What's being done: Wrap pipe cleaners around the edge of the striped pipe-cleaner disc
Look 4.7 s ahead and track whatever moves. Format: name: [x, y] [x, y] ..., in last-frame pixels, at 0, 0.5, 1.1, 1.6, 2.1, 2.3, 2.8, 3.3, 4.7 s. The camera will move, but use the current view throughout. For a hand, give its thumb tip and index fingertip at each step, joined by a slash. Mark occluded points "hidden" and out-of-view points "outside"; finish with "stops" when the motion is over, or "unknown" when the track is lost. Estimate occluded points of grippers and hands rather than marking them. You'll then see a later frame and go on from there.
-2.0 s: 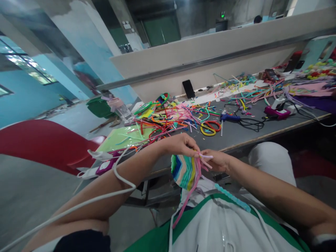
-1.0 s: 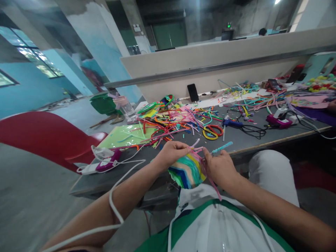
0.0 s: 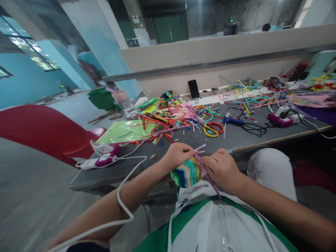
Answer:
striped pipe-cleaner disc: [187, 172] [186, 177] [190, 167] [195, 161] [200, 160] [202, 160] [203, 158] [200, 165] [218, 139]
left hand: [195, 152]/[194, 156] [198, 164]/[197, 168] [205, 156]/[203, 157] [210, 153]/[208, 154] [213, 148]/[210, 149] [214, 147]/[211, 148] [219, 143]/[221, 143] [221, 149]/[219, 147] [206, 138]/[207, 134]
right hand: [205, 161]/[203, 163] [207, 154]/[208, 157] [209, 139]/[205, 142] [213, 152]/[212, 154] [216, 149]/[217, 151] [217, 148]/[218, 150] [217, 149]/[216, 150] [215, 154]/[216, 152] [238, 145]/[235, 147]

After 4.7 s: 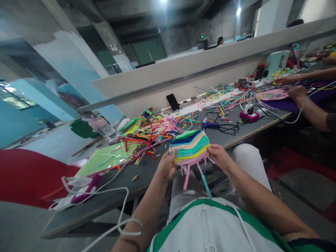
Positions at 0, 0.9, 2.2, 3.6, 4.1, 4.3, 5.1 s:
striped pipe-cleaner disc: [190, 147] [186, 146] [191, 150] [202, 183] [204, 183] [204, 183] [200, 185]
left hand: [177, 149]/[180, 144] [189, 162]/[191, 166] [192, 164]/[193, 169] unknown
right hand: [208, 148]/[207, 150] [211, 143]/[204, 141] [207, 148]/[202, 146] [191, 165]/[185, 164] [194, 163]/[193, 164] [193, 164]/[194, 165] [189, 169]/[195, 171]

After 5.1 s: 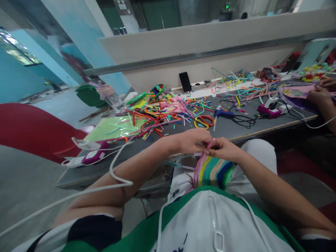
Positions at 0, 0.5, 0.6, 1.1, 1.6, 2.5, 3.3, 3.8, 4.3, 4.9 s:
striped pipe-cleaner disc: [214, 172] [214, 172] [214, 171] [216, 151] [216, 153] [206, 161] [208, 161] [209, 162] [211, 161] [206, 154]
left hand: [211, 154]/[207, 153] [210, 147]/[209, 145] [210, 147]/[210, 144] [190, 142]/[192, 139] [201, 141]/[204, 136] [202, 148]/[203, 145] [204, 150]/[203, 149] [205, 151]/[203, 151] [206, 153]/[205, 153] [201, 151]/[199, 142]
right hand: [205, 154]/[208, 156] [205, 156]/[208, 157] [205, 155]/[209, 156] [224, 132]/[223, 135] [222, 138]/[221, 139] [211, 150]/[208, 149] [211, 150]/[208, 151] [213, 153]/[211, 152] [213, 153]/[212, 153] [217, 144]/[216, 146]

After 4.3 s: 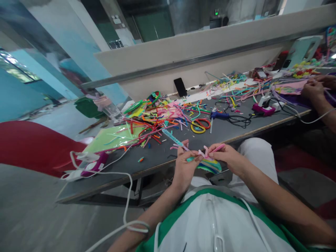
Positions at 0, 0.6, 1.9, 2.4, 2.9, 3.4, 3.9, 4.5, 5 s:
striped pipe-cleaner disc: [207, 164] [202, 157] [192, 144] [190, 144] [189, 145] [190, 145] [190, 144] [190, 142] [190, 145]
left hand: [202, 156]/[201, 156] [197, 154]/[194, 146] [189, 158]/[189, 157] [188, 159]/[186, 158] [189, 157]/[189, 158] [190, 160]/[189, 159] stops
right hand: [208, 155]/[208, 156] [213, 146]/[212, 148] [195, 163]/[191, 163] [194, 161]/[192, 163] [195, 160]/[192, 161] [197, 162]/[192, 162] [194, 159]/[194, 160] stops

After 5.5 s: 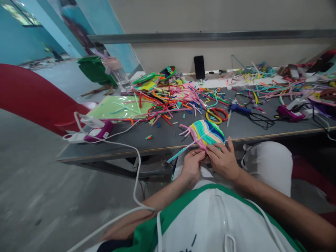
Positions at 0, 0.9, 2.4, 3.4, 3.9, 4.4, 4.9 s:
striped pipe-cleaner disc: [206, 134] [228, 140] [226, 154] [223, 173] [221, 170] [219, 171] [225, 165]
left hand: [207, 152]/[206, 151] [218, 139]/[223, 131] [237, 149]/[237, 153] [232, 161]/[234, 166] [211, 151]/[218, 145] [210, 156]/[213, 153] [203, 152]/[214, 139]
right hand: [210, 156]/[205, 151] [243, 135]/[240, 135] [237, 145]/[233, 144] [227, 158]/[224, 160] [230, 159]/[225, 159] [230, 160]/[223, 159] [237, 147]/[235, 143]

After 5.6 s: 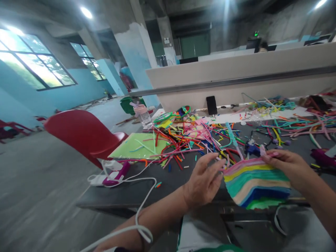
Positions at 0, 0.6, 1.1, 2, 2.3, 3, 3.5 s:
striped pipe-cleaner disc: [256, 183] [251, 178] [249, 174] [247, 175] [247, 174] [246, 176] [244, 180]
light green pipe cleaner: hidden hidden [197, 135] [206, 109] [204, 119] [198, 145] hidden
pink and cream pipe-cleaner disc: [195, 130] [195, 130] [195, 130] [195, 130] [195, 130] [191, 121] [185, 126]
left hand: [217, 177]/[224, 161] [211, 147]/[214, 142] [195, 133]/[197, 133] [201, 119]/[205, 116] unknown
right hand: [263, 157]/[264, 156] [256, 152]/[255, 153] [252, 154]/[254, 154] [252, 155]/[253, 155] [254, 154]/[254, 156] [252, 155]/[252, 156] [249, 159]/[249, 159]

